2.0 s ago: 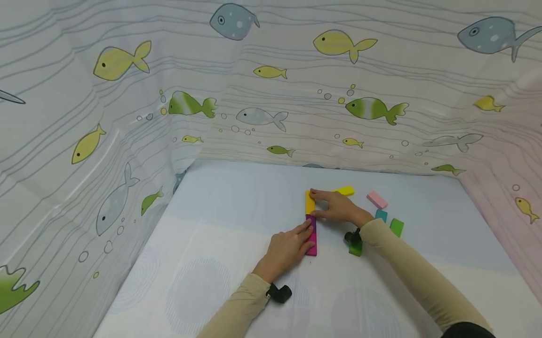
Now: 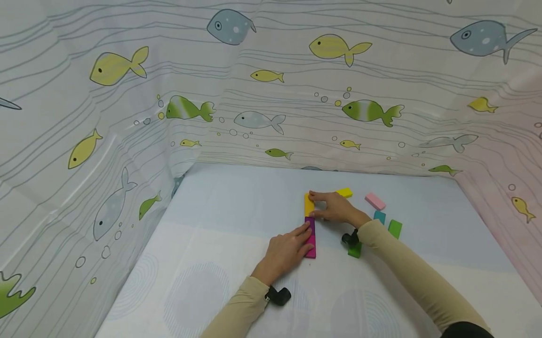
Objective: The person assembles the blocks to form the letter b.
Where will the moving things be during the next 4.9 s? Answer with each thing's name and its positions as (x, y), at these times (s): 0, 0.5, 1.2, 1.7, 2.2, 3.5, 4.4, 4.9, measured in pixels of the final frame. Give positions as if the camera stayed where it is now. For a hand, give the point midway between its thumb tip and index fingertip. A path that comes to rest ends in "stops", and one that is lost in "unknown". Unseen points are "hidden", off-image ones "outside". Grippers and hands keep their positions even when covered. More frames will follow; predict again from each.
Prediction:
yellow block: (342, 193) (342, 193) (342, 193) (342, 193) (337, 195) (329, 185) (319, 178) (316, 178)
right hand: (305, 206) (305, 206) (304, 207) (307, 201) (339, 197) (328, 188) (316, 178) (313, 179)

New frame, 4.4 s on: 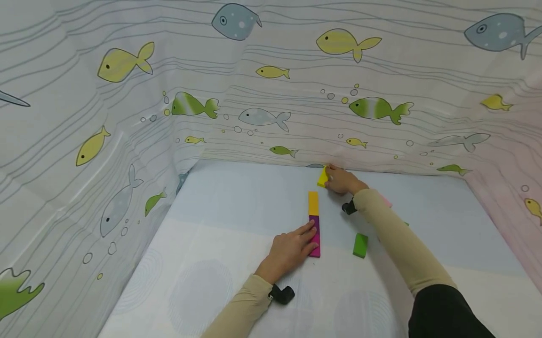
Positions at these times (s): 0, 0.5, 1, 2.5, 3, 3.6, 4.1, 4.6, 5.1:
yellow block: (324, 177) (322, 177) (318, 178) (312, 182) stops
right hand: (321, 176) (318, 177) (315, 178) (310, 182) stops

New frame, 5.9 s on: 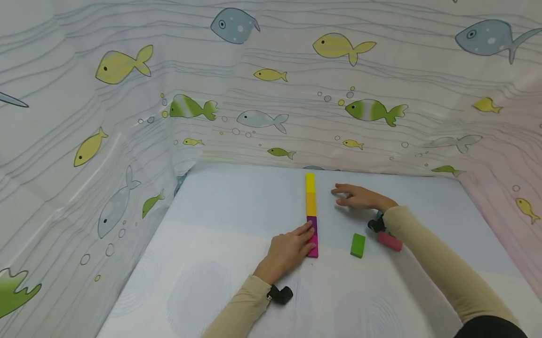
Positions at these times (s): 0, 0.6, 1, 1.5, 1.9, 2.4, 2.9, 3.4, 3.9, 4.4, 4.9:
green block: (358, 245) (358, 245) (357, 249) (355, 248) (348, 236) (341, 225) (334, 214) (328, 208) stops
right hand: (330, 198) (350, 215) (356, 233) (354, 247) (348, 238) (342, 228) (335, 216) (329, 210) stops

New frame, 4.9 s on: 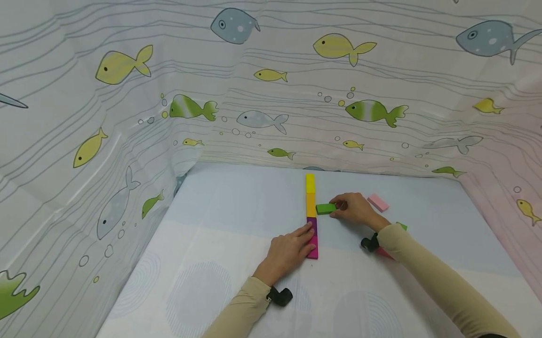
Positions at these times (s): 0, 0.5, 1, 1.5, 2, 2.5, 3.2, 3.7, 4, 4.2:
light pink block: (378, 202) (378, 202) (378, 202) (378, 202) (377, 202) (378, 202) (377, 204) (369, 207) (365, 210) (362, 212)
right hand: (326, 210) (326, 210) (326, 210) (339, 204) (371, 203) (377, 206) (377, 209) (370, 211) (366, 214) (363, 216)

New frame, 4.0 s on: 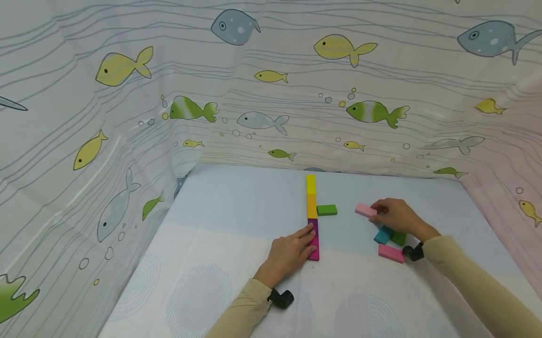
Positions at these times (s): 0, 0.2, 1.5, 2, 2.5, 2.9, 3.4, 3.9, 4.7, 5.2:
light pink block: (367, 211) (364, 214) (353, 222) (352, 217) (349, 214) stops
right hand: (367, 215) (365, 217) (354, 228) (353, 223) (350, 220) (350, 219) (349, 218) (349, 218) (362, 219) (383, 227)

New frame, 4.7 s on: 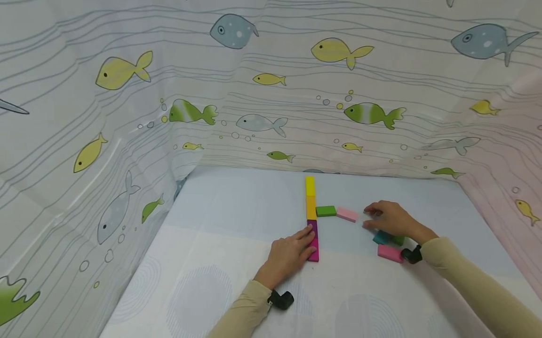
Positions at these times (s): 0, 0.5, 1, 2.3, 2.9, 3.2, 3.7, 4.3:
teal block: (381, 238) (381, 238) (384, 236) (368, 231) (364, 230) stops
right hand: (361, 220) (381, 227) (379, 238) (363, 231) stops

